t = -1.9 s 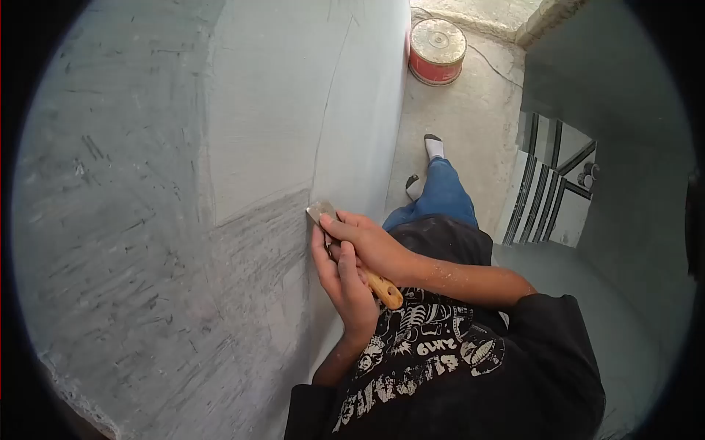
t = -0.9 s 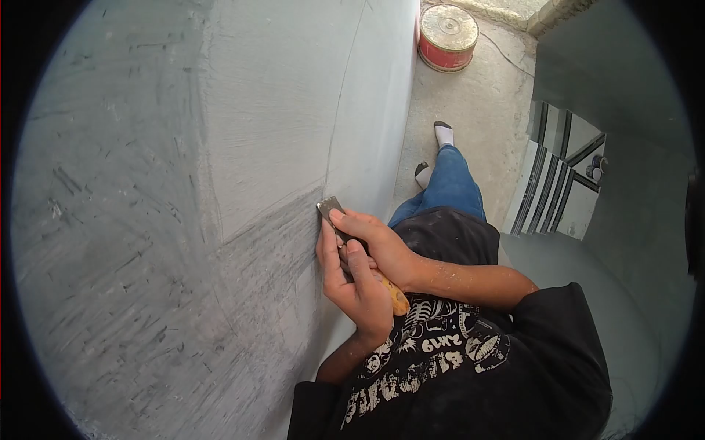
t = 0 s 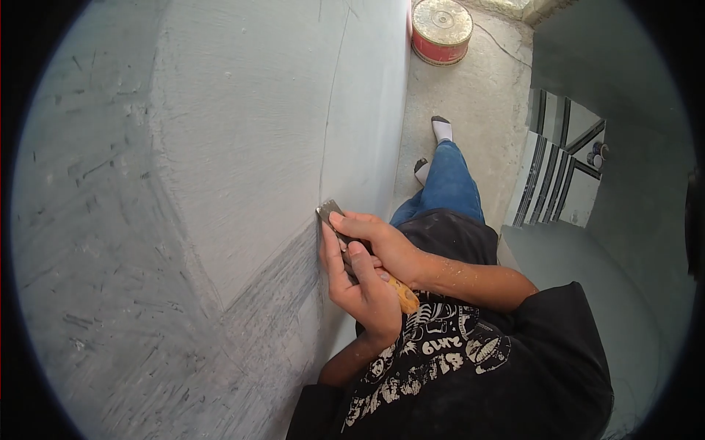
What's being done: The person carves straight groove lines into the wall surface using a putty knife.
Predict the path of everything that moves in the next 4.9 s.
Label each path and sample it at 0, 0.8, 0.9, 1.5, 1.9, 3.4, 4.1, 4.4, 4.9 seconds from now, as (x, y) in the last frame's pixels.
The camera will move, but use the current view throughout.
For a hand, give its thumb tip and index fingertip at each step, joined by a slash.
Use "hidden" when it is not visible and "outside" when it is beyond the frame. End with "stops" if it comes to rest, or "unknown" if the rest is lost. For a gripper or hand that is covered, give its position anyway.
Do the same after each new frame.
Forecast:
putty knife with yellow wooden handle: (362, 257) (363, 245) (365, 253) (367, 243) (406, 234) (360, 260) (364, 246) (366, 254) (366, 246)
left hand: (348, 244)/(324, 217) (352, 237)/(325, 215) (351, 247)/(322, 225) (358, 230)/(327, 209) (391, 266)/(371, 234) (351, 254)/(325, 224) (354, 239)/(324, 214) (354, 248)/(320, 226) (355, 241)/(326, 216)
right hand: (333, 212)/(335, 235) (335, 208)/(338, 236) (336, 213)/(340, 240) (337, 199)/(342, 222) (375, 189)/(382, 212) (332, 213)/(332, 241) (332, 199)/(336, 229) (329, 213)/(332, 242) (333, 204)/(340, 232)

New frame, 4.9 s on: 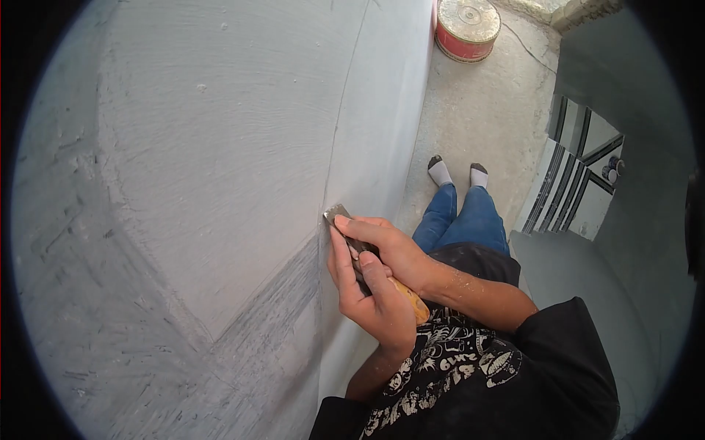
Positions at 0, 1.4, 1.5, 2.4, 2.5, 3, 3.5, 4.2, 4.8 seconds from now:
putty knife with yellow wooden handle: (370, 264) (383, 235) (385, 230) (403, 154) (404, 150) (408, 126) (411, 109) (413, 68) (439, 83)
left hand: (359, 257)/(331, 228) (365, 219)/(335, 187) (368, 216)/(335, 186) (384, 137)/(352, 106) (385, 130)/(353, 99) (390, 103)/(356, 73) (398, 82)/(363, 56) (399, 46)/(370, 28) (423, 57)/(400, 48)

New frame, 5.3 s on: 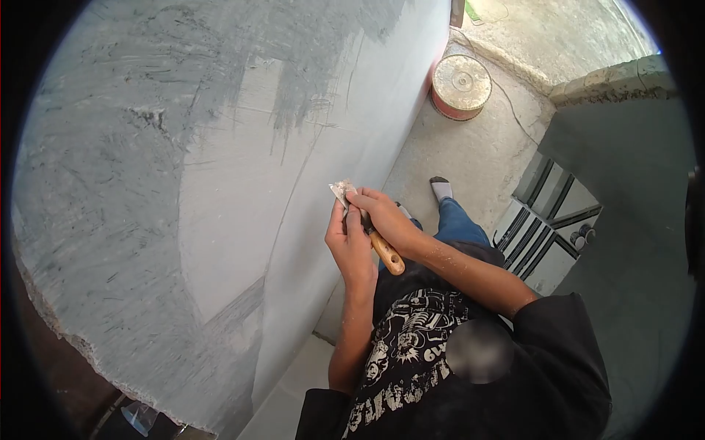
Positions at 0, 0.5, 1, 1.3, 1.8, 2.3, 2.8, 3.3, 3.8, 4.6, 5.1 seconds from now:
putty knife with yellow wooden handle: (366, 228) (329, 226) (320, 198) (317, 195) (316, 190) (318, 185) (324, 174) (328, 163) (328, 162) (284, 274) (277, 296)
left hand: (353, 204)/(352, 187) (317, 214)/(315, 186) (305, 212)/(314, 179) (307, 209)/(314, 174) (312, 204)/(328, 178) (317, 194)/(312, 165) (321, 185)/(320, 154) (326, 173)/(329, 142) (328, 172)/(332, 140) (284, 288)/(281, 258) (276, 307)/(271, 276)
right hand: (349, 194)/(346, 205) (316, 188)/(327, 171) (318, 205)/(319, 172) (317, 207)/(314, 171) (319, 207)/(314, 166) (321, 198)/(314, 160) (325, 186)/(320, 150) (329, 174)/(325, 141) (330, 174)/(327, 137) (287, 289)/(281, 253) (280, 308)/(274, 278)

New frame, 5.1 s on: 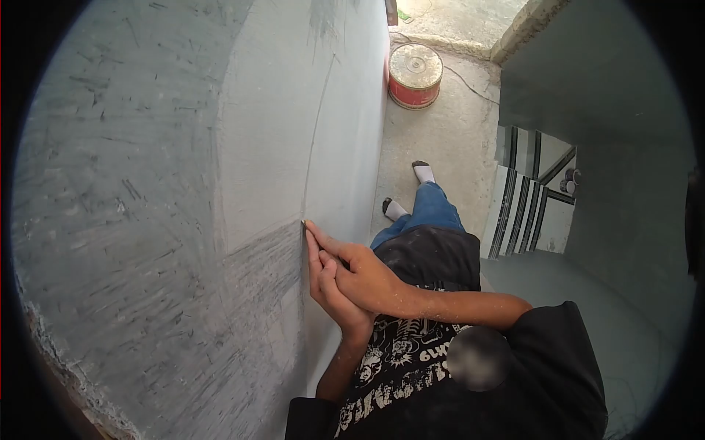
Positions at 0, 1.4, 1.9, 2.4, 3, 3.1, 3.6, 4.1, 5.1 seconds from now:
putty knife with yellow wooden handle: (319, 246) (321, 227) (319, 235) (319, 227) (321, 218) (323, 199) (321, 215) (321, 215) (322, 203)
left hand: (323, 254)/(305, 228) (329, 240)/(318, 209) (321, 246)/(307, 217) (315, 248)/(307, 211) (327, 228)/(315, 196) (326, 214)/(316, 183) (318, 234)/(306, 199) unknown
right hand: (328, 259)/(311, 224) (329, 240)/(309, 206) (325, 246)/(307, 211) (323, 239)/(306, 206) (325, 226)/(311, 193) (326, 217)/(311, 187) (327, 227)/(309, 195) (329, 229)/(309, 200) (325, 213)/(310, 185)

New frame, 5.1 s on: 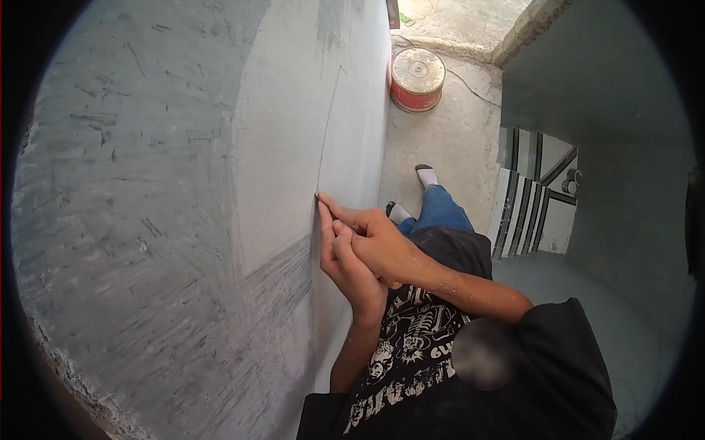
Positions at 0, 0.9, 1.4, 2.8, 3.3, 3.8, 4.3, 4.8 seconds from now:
putty knife with yellow wooden handle: (333, 218) (335, 209) (332, 211) (329, 250) (327, 260) (329, 263) (329, 271) (330, 260)
left hand: (342, 227)/(322, 199) (346, 220)/(328, 194) (344, 221)/(326, 195) (339, 267)/(320, 236) (337, 276)/(322, 244) (338, 277)/(320, 244) (342, 284)/(321, 247) (346, 278)/(317, 243)
right hand: (335, 229)/(319, 199) (342, 225)/(324, 199) (336, 221)/(319, 189) (331, 258)/(315, 229) (327, 264)/(314, 232) (333, 276)/(315, 238) (335, 279)/(322, 242) (333, 270)/(319, 236)

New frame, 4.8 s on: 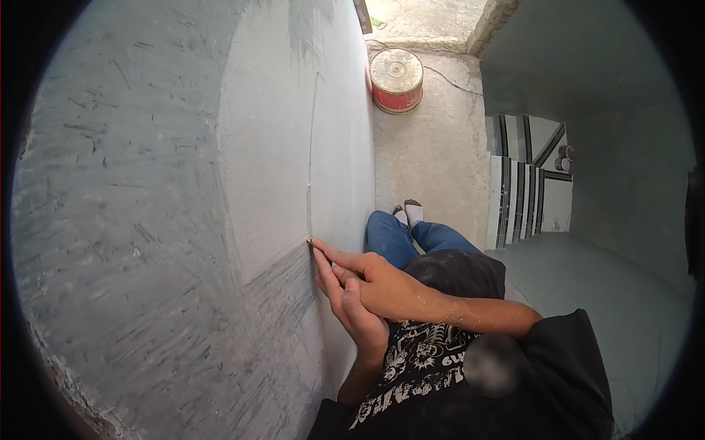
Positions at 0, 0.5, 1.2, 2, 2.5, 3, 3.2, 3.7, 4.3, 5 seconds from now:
left hand: (349, 278)/(316, 248) (333, 280)/(314, 240) (332, 275)/(316, 232) (343, 273)/(316, 240) (342, 277)/(315, 245) (343, 285)/(318, 246) unknown

